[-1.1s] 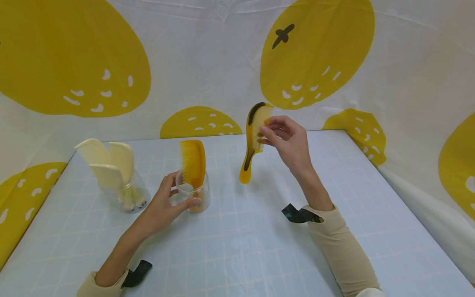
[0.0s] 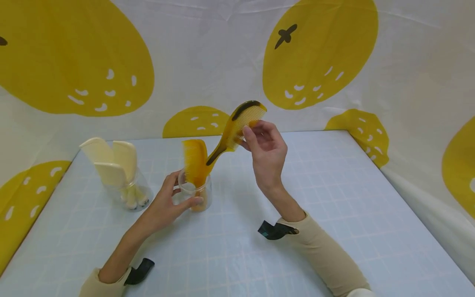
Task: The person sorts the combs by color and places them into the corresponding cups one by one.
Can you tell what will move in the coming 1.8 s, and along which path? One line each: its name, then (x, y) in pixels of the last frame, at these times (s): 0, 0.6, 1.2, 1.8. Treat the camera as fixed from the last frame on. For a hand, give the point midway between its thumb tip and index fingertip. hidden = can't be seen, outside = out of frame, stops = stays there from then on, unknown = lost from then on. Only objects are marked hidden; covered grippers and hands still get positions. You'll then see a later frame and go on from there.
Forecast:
yellow comb with black streaks: (228, 139) (203, 155) (196, 172) (197, 172)
left hand: (192, 186) (193, 186) (192, 186) (182, 190)
right hand: (246, 128) (216, 145) (203, 159) (221, 165)

